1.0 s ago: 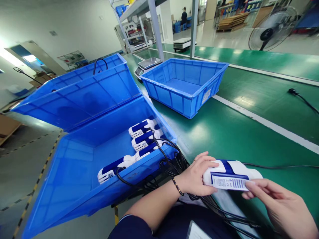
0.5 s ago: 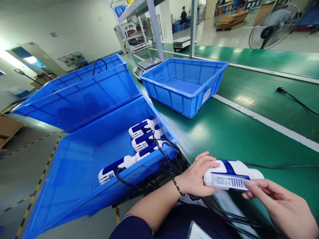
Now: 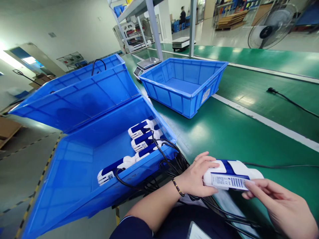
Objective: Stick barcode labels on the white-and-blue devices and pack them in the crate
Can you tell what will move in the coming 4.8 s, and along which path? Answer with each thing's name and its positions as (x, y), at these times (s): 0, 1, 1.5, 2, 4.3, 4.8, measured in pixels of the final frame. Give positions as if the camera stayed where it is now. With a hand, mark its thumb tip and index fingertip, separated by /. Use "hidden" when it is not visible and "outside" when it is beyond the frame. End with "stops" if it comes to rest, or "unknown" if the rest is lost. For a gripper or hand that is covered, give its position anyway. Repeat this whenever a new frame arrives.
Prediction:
white-and-blue corded device: (232, 174) (233, 174) (232, 174) (230, 174) (111, 153) (109, 165)
left hand: (220, 194)/(221, 167) (220, 180)/(221, 168) (222, 196)/(218, 165) (216, 180)/(221, 167) (114, 163)/(117, 147) (124, 159)/(130, 150)
right hand: (246, 185)/(247, 190) (245, 184)/(246, 190) (250, 190)/(249, 187) (182, 173)/(185, 152) unknown

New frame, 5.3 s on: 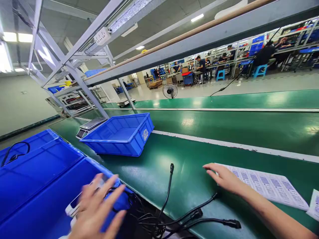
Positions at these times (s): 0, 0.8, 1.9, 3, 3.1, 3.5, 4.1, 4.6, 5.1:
barcode label: hidden (228, 177) (240, 170) (217, 143) (218, 143) (219, 143) stops
left hand: (113, 214)/(118, 189) (221, 167)/(220, 166) (215, 162)/(217, 164) unknown
right hand: (208, 171)/(203, 169) (228, 165)/(222, 161) (254, 167)/(248, 166) (219, 168)/(221, 151) (219, 168)/(221, 151) (219, 169)/(222, 152) stops

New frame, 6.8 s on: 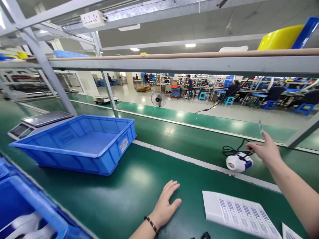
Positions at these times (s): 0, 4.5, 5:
white-and-blue corded device: (239, 162) (160, 228) (162, 232)
barcode label: (261, 127) outside outside
left hand: (180, 201)/(179, 185) outside/(145, 234) outside/(145, 234)
right hand: (246, 142)/(261, 132) (174, 236)/(179, 235) unknown

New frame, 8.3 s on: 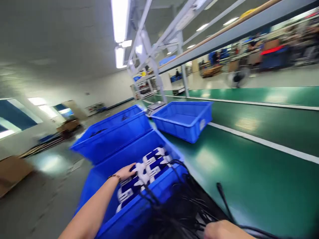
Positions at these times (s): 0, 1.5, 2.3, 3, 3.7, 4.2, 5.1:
left hand: (139, 173)/(139, 166) outside outside outside outside outside outside/(315, 205)

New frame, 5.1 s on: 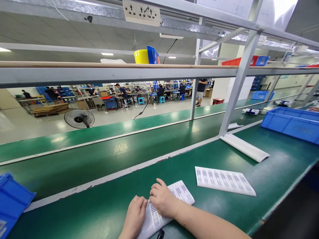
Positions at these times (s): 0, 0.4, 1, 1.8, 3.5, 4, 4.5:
barcode label: (154, 214) (151, 210) (148, 188) (148, 186) hidden hidden hidden
short sheet of barcode labels: (165, 209) (163, 211) (162, 210) (157, 209) (167, 202) stops
left hand: (146, 199)/(144, 210) (144, 199)/(142, 210) (146, 198)/(146, 202) (141, 205)/(143, 200) (149, 206)/(150, 205) (149, 207)/(150, 205) (146, 206)/(148, 205)
right hand: (152, 201)/(153, 203) (154, 206)/(151, 207) (156, 191)/(152, 186) (156, 183)/(153, 182) unknown

